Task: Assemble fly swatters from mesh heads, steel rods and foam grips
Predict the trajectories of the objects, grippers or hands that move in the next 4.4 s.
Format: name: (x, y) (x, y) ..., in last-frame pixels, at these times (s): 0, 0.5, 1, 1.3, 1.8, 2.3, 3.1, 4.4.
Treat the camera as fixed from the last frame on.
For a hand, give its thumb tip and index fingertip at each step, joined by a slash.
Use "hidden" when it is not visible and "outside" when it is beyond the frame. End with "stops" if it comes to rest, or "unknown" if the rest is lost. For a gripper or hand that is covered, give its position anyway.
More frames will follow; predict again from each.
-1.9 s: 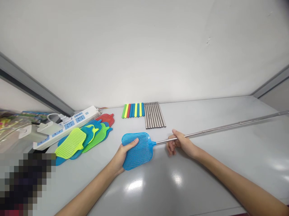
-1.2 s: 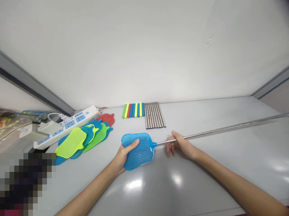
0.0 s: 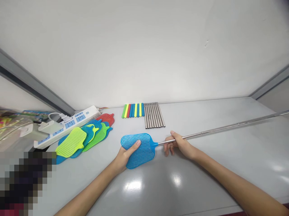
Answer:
right hand: (171, 131)/(166, 151) (170, 132)/(165, 153) (170, 133)/(164, 154) (169, 134)/(164, 154) (168, 135)/(164, 155) (167, 135)/(164, 156) (165, 137)/(162, 159) (163, 139)/(170, 161)

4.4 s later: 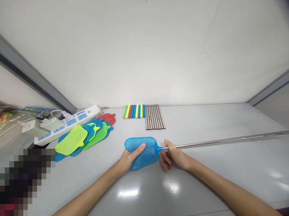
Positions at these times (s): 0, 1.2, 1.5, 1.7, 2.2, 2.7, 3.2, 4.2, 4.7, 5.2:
blue fly swatter with steel rod and blue grip: (146, 152) (145, 147) (144, 147) (144, 147) (144, 147) (144, 149) (144, 148) (144, 143) (139, 141) (136, 141)
left hand: (145, 144)/(149, 141) (140, 140)/(146, 138) (140, 140)/(145, 137) (140, 140)/(145, 136) (140, 140)/(145, 137) (141, 143)/(146, 138) (142, 142)/(146, 138) (140, 137)/(146, 133) (136, 136)/(140, 131) (134, 136)/(138, 132)
right hand: (164, 140)/(170, 162) (187, 120)/(186, 128) (182, 122)/(182, 132) (182, 122)/(182, 132) (182, 122)/(179, 130) (178, 126)/(177, 140) (177, 126)/(172, 140) (193, 118)/(192, 122) (196, 116)/(195, 120) (210, 112)/(209, 114)

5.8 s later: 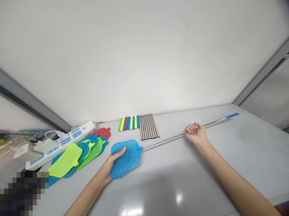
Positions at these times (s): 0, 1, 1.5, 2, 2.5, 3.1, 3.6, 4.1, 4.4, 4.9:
right hand: (193, 124)/(198, 129) (193, 127)/(197, 134) (190, 129)/(194, 136) (188, 131)/(192, 138) (186, 131)/(191, 138) (185, 133)/(190, 139) (186, 135)/(191, 141) stops

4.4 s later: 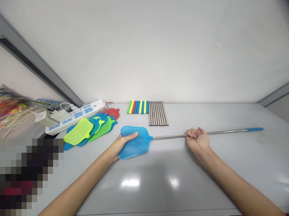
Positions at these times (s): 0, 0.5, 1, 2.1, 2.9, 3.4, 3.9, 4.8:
blue fly swatter with steel rod and blue grip: (139, 142) (139, 142) (141, 143) (142, 145) (143, 147) stops
left hand: (139, 133)/(141, 132) (139, 134)/(141, 133) (140, 134)/(141, 133) (142, 136)/(142, 135) (143, 138)/(144, 137) stops
right hand: (197, 128)/(201, 135) (197, 128)/(201, 135) (197, 128)/(200, 135) (197, 128)/(200, 135) (197, 128)/(201, 136) (196, 128)/(200, 136) (195, 129)/(198, 136) (195, 131)/(195, 137)

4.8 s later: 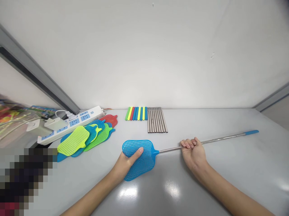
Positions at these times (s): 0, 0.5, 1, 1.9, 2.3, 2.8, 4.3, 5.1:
blue fly swatter with steel rod and blue grip: (143, 158) (143, 158) (143, 159) (143, 159) (144, 159) (144, 159) (144, 158) (139, 150)
left hand: (143, 148)/(144, 147) (143, 148)/(144, 147) (143, 148)/(145, 147) (143, 148)/(144, 147) (143, 149)/(144, 147) (143, 149)/(145, 147) (144, 147)/(146, 146) (136, 141)/(140, 139)
right hand: (195, 138)/(195, 144) (195, 139)/(194, 145) (193, 139)/(193, 146) (192, 140)/(192, 147) (192, 140)/(191, 147) (191, 140)/(190, 148) (188, 139)/(188, 147) (196, 129)/(201, 131)

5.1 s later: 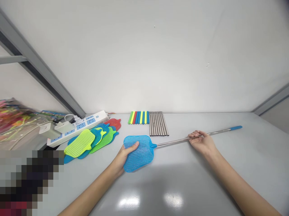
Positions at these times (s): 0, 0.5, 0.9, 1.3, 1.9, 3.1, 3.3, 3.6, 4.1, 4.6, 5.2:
right hand: (197, 132)/(202, 134) (199, 132)/(204, 133) (199, 133)/(204, 134) (197, 133)/(204, 135) (198, 133)/(204, 135) (199, 132)/(205, 138) (199, 133)/(205, 137) (199, 132)/(204, 139) (199, 132)/(202, 140) (197, 135)/(201, 142) (196, 135)/(200, 143)

